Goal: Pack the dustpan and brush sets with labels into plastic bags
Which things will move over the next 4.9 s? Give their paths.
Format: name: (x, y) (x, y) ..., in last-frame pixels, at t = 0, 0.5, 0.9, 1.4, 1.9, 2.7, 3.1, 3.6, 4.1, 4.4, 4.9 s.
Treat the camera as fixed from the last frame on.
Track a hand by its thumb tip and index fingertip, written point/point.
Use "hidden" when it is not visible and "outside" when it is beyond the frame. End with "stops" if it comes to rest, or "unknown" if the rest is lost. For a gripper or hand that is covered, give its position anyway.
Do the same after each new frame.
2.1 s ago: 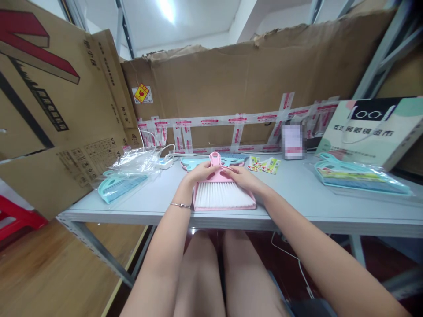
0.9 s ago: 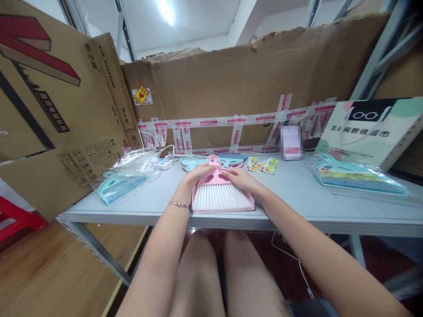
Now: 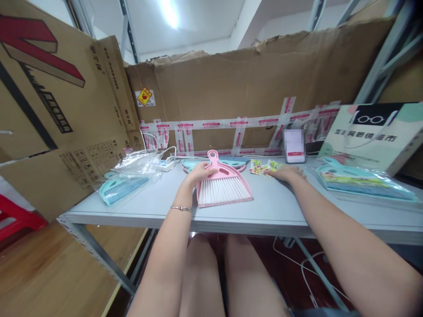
pink dustpan and brush set: (222, 182) (222, 182) (219, 182) (218, 175) (217, 165) (224, 168) (229, 175) (233, 176) (262, 197) (247, 202) (246, 184)
yellow-green paper label: (271, 168) (277, 158) (226, 183) (240, 155) (223, 169) (227, 169) (233, 177) (237, 177) (271, 200) (253, 203) (249, 188)
clear plastic bag: (137, 163) (137, 163) (137, 163) (137, 163) (137, 163) (137, 163) (137, 163) (145, 157) (206, 150) (220, 154) (232, 153)
left hand: (218, 171)/(214, 170) (218, 171)/(214, 169) (217, 172)/(214, 170) (211, 166)/(206, 162) (210, 159)/(206, 158) (220, 173)/(221, 161) (184, 154)/(185, 154) (148, 162)/(152, 157) (202, 162)/(208, 154) (211, 170)/(217, 161) (216, 177)/(227, 167)
right hand: (262, 172)/(275, 167) (266, 160)/(278, 149) (241, 190)/(229, 179) (243, 159)/(240, 151) (212, 185)/(216, 169) (240, 168)/(240, 166) (235, 176)/(239, 171) (239, 176)/(242, 170) (273, 196)/(275, 187) (255, 201)/(258, 193) (251, 188)/(256, 183)

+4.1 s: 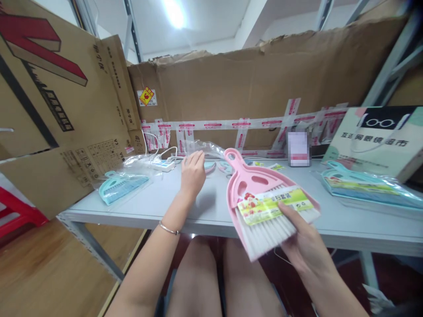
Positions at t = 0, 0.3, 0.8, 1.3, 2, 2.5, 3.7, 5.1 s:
pink dustpan and brush set: (264, 202) (248, 206) (247, 187) (242, 185) (235, 185) (222, 187) (222, 191) (226, 187)
yellow-green paper label: (274, 205) (254, 208) (250, 193) (245, 192) (238, 191) (225, 191) (226, 193) (225, 188)
clear plastic bag: (206, 151) (221, 156) (233, 156) (235, 168) (234, 179) (222, 184) (222, 189) (226, 187)
left hand: (202, 164)/(209, 155) (211, 172)/(218, 163) (216, 180)/(228, 170) (216, 181)/(226, 182) (222, 191)/(218, 175) (212, 194)/(211, 185) (211, 192)/(214, 185) (213, 198)/(209, 191)
right hand: (276, 201)/(278, 191) (256, 206)/(260, 197) (252, 193)/(258, 187) (248, 191)/(255, 186) (242, 188)/(247, 181) (262, 196)/(268, 189) (239, 199)/(238, 193) (240, 207)/(236, 197)

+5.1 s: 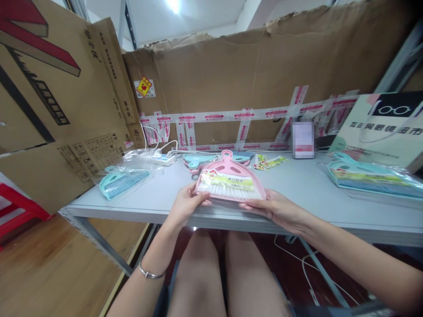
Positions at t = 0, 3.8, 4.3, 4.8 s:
pink dustpan and brush set: (229, 180) (361, 166) stops
yellow-green paper label: (228, 181) (365, 172) stops
clear plastic bag: (229, 180) (361, 167) stops
teal dustpan: (196, 160) (213, 150) (218, 161) (218, 162)
left hand: (215, 192)/(211, 184) (190, 124)/(191, 114) (217, 134)/(221, 128) (217, 143)/(218, 135)
right hand: (243, 200)/(239, 191) (282, 143)/(277, 139) (236, 155)/(237, 153) unknown

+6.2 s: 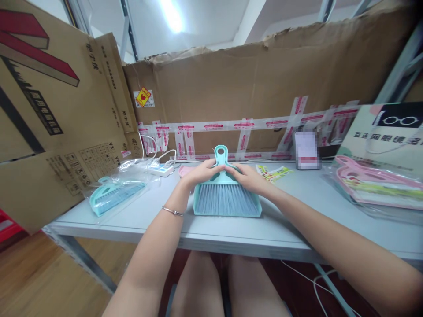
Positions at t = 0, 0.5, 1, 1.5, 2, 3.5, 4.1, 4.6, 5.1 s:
teal dustpan: (226, 190) (225, 191) (224, 192) (225, 191) (224, 186) (224, 166) (232, 164) (229, 169) (227, 173)
teal brush with blue bristles: (225, 187) (223, 187) (223, 188) (224, 186) (222, 182) (220, 164) (228, 161) (225, 166) (224, 171)
yellow-green paper label: (278, 173) (278, 173) (279, 172) (280, 172) (253, 179) (234, 164) (246, 158) (238, 165) (233, 168)
clear plastic bag: (136, 169) (136, 169) (136, 169) (136, 169) (136, 169) (134, 168) (185, 152) (213, 152) (210, 161)
left hand: (226, 166)/(227, 168) (224, 167)/(223, 171) (225, 171)/(225, 173) (224, 170)/(223, 172) (219, 164)/(217, 168) (144, 173)/(143, 169) (188, 150)/(190, 151) (211, 163)/(212, 167) (213, 163)/(216, 165)
right hand: (224, 169)/(224, 175) (266, 152)/(274, 158) unknown

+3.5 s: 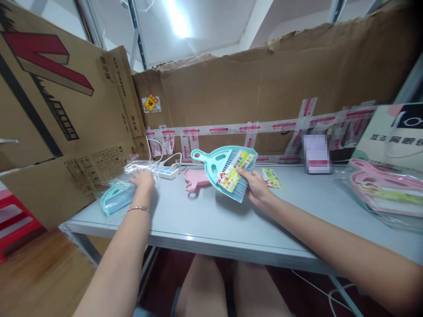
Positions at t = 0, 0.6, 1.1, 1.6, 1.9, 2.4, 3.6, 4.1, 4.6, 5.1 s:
teal dustpan: (228, 170) (236, 168) (233, 173) (232, 177) (233, 176) (239, 164) (237, 183) (239, 184) (235, 190) (234, 194)
teal brush with blue bristles: (225, 167) (232, 165) (229, 169) (228, 175) (230, 172) (235, 161) (235, 180) (237, 181) (233, 187) (233, 191)
yellow-green paper label: (236, 170) (246, 166) (240, 171) (235, 174) (234, 180) hidden (231, 177) (234, 177) (236, 196) (238, 211)
clear plastic bag: (141, 171) (190, 157) (217, 157) (213, 165) (216, 162) (225, 153) (232, 164) (237, 170) (239, 188) (239, 202)
left hand: (150, 176)/(150, 171) (192, 154)/(195, 154) (216, 167)/(217, 170) (217, 166)/(221, 169) (228, 176)/(229, 180) (213, 161)/(216, 166) (222, 181)/(221, 178) (223, 199)/(223, 178) (222, 208)/(218, 190) (220, 204)/(217, 201)
right hand: (235, 169)/(237, 165) (243, 165)/(245, 161) (239, 172)/(241, 167) (232, 177)/(233, 170) (232, 178)/(233, 169) unknown

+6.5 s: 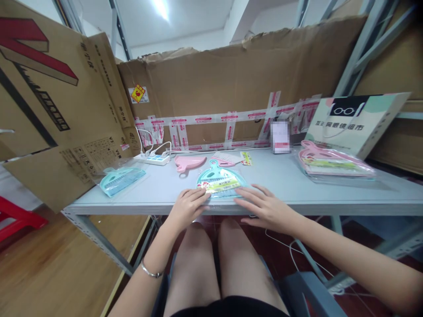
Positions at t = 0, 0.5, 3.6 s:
teal dustpan: (220, 180) (217, 181) (324, 156)
teal brush with blue bristles: (219, 178) (216, 178) (320, 154)
yellow-green paper label: (220, 185) (217, 186) (328, 159)
clear plastic bag: (220, 182) (217, 183) (327, 159)
left hand: (208, 208)/(213, 196) (206, 194)/(205, 199) (187, 175)/(185, 168)
right hand: (245, 217)/(237, 201) (240, 190)/(241, 194) unknown

